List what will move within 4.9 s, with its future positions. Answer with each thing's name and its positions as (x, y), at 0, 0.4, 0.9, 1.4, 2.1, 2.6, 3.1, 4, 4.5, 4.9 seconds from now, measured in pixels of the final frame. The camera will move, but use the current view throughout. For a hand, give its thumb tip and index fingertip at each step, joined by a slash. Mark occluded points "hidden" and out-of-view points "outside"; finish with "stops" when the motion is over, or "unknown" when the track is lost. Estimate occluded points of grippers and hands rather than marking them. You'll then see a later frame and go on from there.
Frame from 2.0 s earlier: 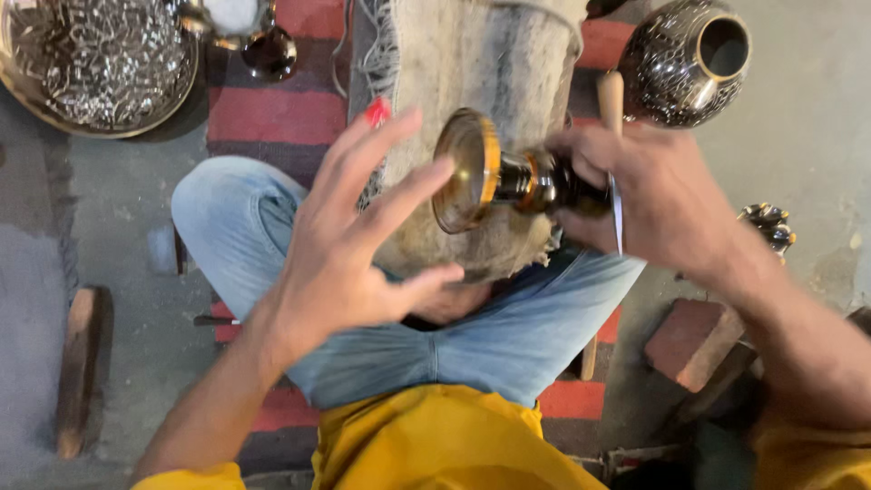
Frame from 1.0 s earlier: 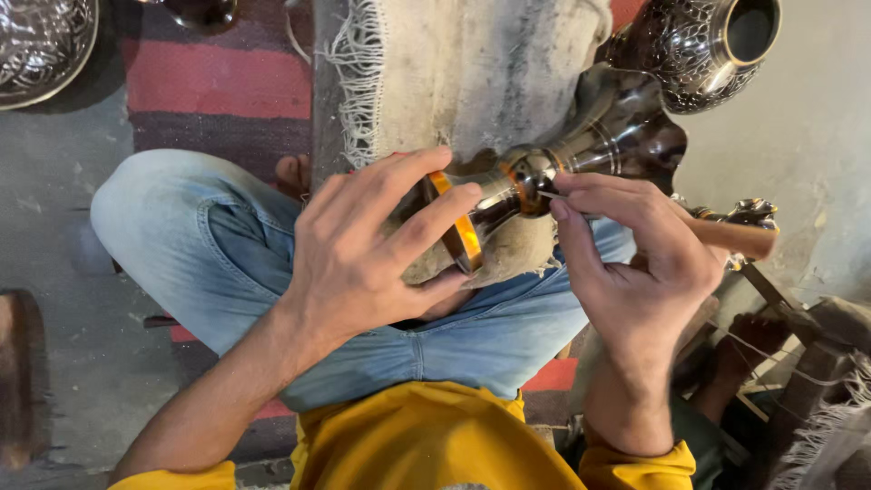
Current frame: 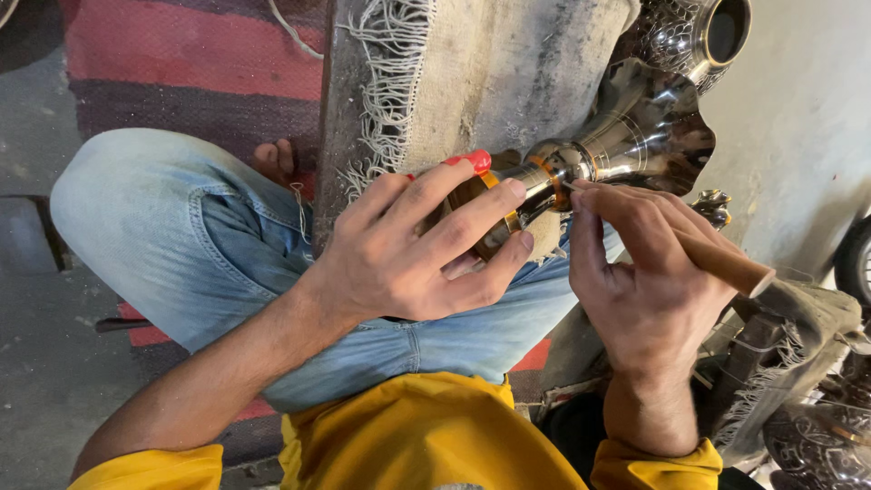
wooden-handled engraving tool: (674, 240) (678, 238) (686, 241) (696, 227) (701, 233) (699, 243) (698, 241) (684, 245) stops
left hand: (502, 247)/(522, 231) (513, 232)/(524, 229) (513, 235)/(518, 192) (508, 225)/(545, 217) (528, 275)/(536, 167) (503, 210)/(556, 202) (533, 275)/(545, 174) (523, 264)/(525, 164) (521, 248)/(540, 195) (526, 267)/(523, 162)
right hand: (585, 193)/(586, 193) (585, 196)/(589, 197) (592, 200)/(594, 200) (593, 191)/(596, 191) (598, 193)/(597, 196) (599, 204)/(601, 209) (598, 200)/(599, 197) stops

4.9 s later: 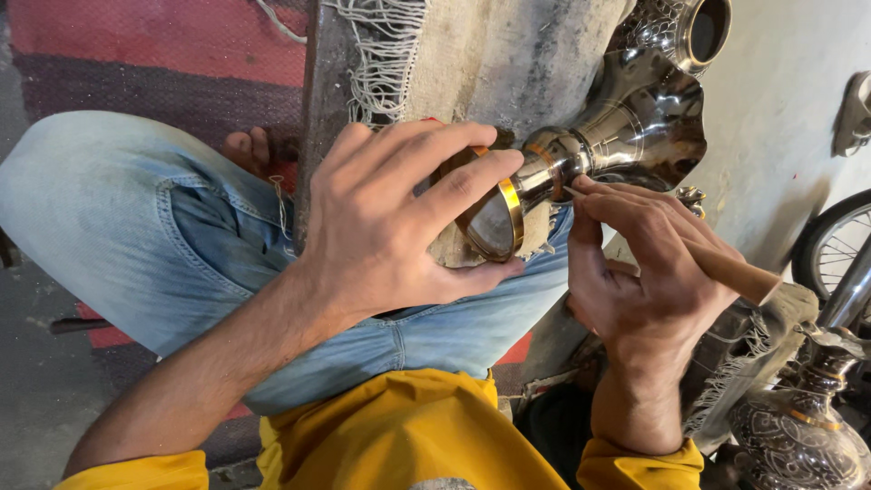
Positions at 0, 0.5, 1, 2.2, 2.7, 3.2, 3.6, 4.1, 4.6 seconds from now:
wooden-handled engraving tool: (678, 242) (675, 240) (672, 246) (668, 241) (668, 245) (670, 242) (691, 228) stops
left hand: (515, 263)/(516, 156) (493, 222)/(537, 209) (509, 268)/(530, 158) (504, 242)/(553, 204) (518, 250)/(539, 155) (507, 253)/(529, 177) (512, 257)/(525, 154) (496, 209)/(534, 190) (508, 258)/(518, 152)

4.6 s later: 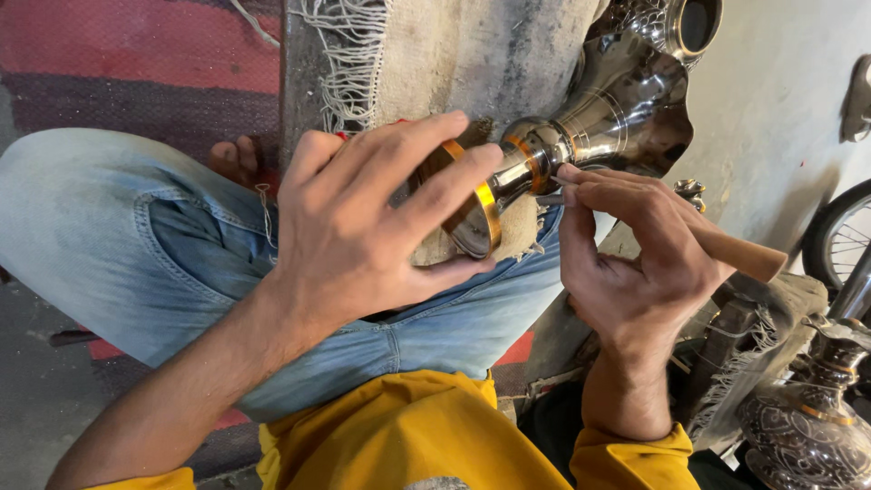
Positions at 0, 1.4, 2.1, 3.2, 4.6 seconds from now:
left hand: (494, 261)/(497, 153) (488, 248)/(510, 163) (488, 238)/(501, 179) (495, 250)/(532, 199) (488, 265)/(509, 179)

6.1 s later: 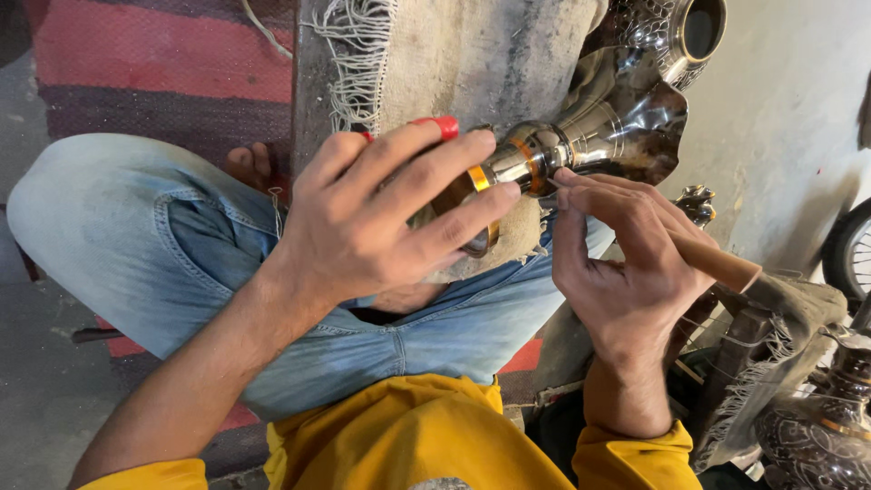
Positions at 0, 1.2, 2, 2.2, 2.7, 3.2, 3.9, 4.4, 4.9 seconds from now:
black metal vase with fluted rim: (565, 147) (544, 152) (533, 156) (538, 154) (537, 153) (533, 153) (536, 151) (538, 155) (534, 159)
wooden-handled engraving tool: (661, 235) (655, 204) (657, 206) (654, 209) (651, 210) (650, 206) (647, 199) (643, 199) (640, 202)
left hand: (481, 225)/(521, 180) (412, 217)/(462, 209) (405, 223)/(466, 211) (431, 234)/(464, 204) (438, 249)/(442, 151) (426, 238)/(455, 184) (430, 226)/(472, 200) (450, 246)/(448, 140) (441, 241)/(455, 166)
right hand: (567, 191)/(572, 192) (558, 177)/(577, 177) (553, 182)/(575, 183) (554, 179)/(574, 183) (556, 187)/(574, 188) (552, 183)/(572, 184) (553, 179)/(566, 175) (552, 185)/(563, 179) (550, 188)/(560, 181)

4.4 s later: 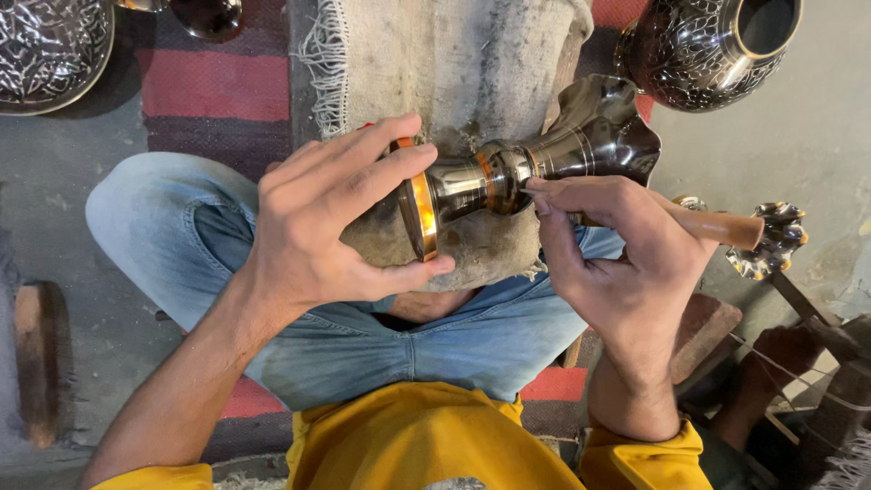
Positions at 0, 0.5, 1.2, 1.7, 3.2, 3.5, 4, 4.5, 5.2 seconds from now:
black metal vase with fluted rim: (528, 166) (528, 169) (527, 166) (526, 167) (525, 164) (522, 165) (508, 162) (173, 212) (75, 221)
wooden-handled engraving tool: (646, 214) (647, 218) (642, 221) (643, 221) (636, 223) (653, 237) (648, 235) (859, 297) (720, 156)
left hand: (445, 257)/(425, 152) (441, 251)/(434, 177) (436, 243)/(440, 180) (429, 247)/(449, 195) (427, 247)/(424, 166) (423, 248)/(413, 154) (449, 270)/(469, 141) (272, 214)/(230, 122) (128, 200)/(81, 187)
right hand: (548, 198)/(554, 190) (550, 200)/(556, 193) (547, 196)/(552, 199) (544, 196)/(551, 193) (542, 199)/(550, 203) (569, 202)/(585, 199) (586, 202)/(621, 238) (722, 175)/(833, 136) (683, 131)/(693, 167)

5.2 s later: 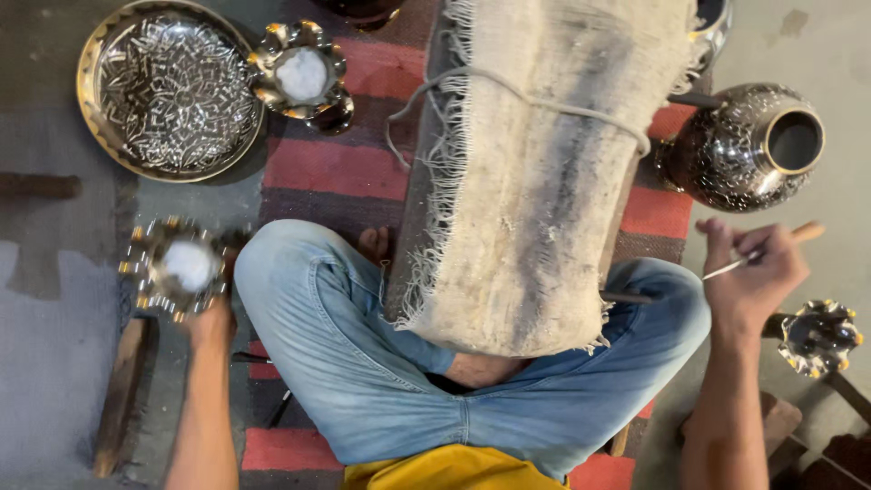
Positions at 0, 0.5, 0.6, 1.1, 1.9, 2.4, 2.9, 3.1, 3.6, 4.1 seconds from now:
black metal vase with fluted rim: (195, 267) (223, 214) stops
wooden-handled engraving tool: (762, 252) (704, 263) (700, 262) (760, 268) (622, 230) (647, 227) (649, 233) (646, 241) (643, 249) (641, 253)
black metal vase with fluted rim: (309, 84) (309, 84) (309, 84) (292, 94) (485, 237) (484, 259) (486, 262) (488, 258) (484, 255) (491, 270)
left hand: (223, 251)/(189, 239) (89, 175)/(31, 143) (200, 82)/(157, 40) (305, 136)/(297, 44) (463, 343)/(513, 176) (451, 332)/(554, 312) (462, 330)/(562, 305) (466, 342)/(565, 288) (442, 327)/(570, 315) (467, 363)/(574, 242)
right hand: (724, 227)/(736, 260) (666, 244)/(687, 272) (663, 240)/(684, 268) (699, 245)/(753, 242) (580, 227)/(587, 218) (581, 227)/(593, 223) (582, 231)/(592, 229) (577, 237)/(587, 233) (576, 243)/(586, 237) (577, 247)/(587, 243)

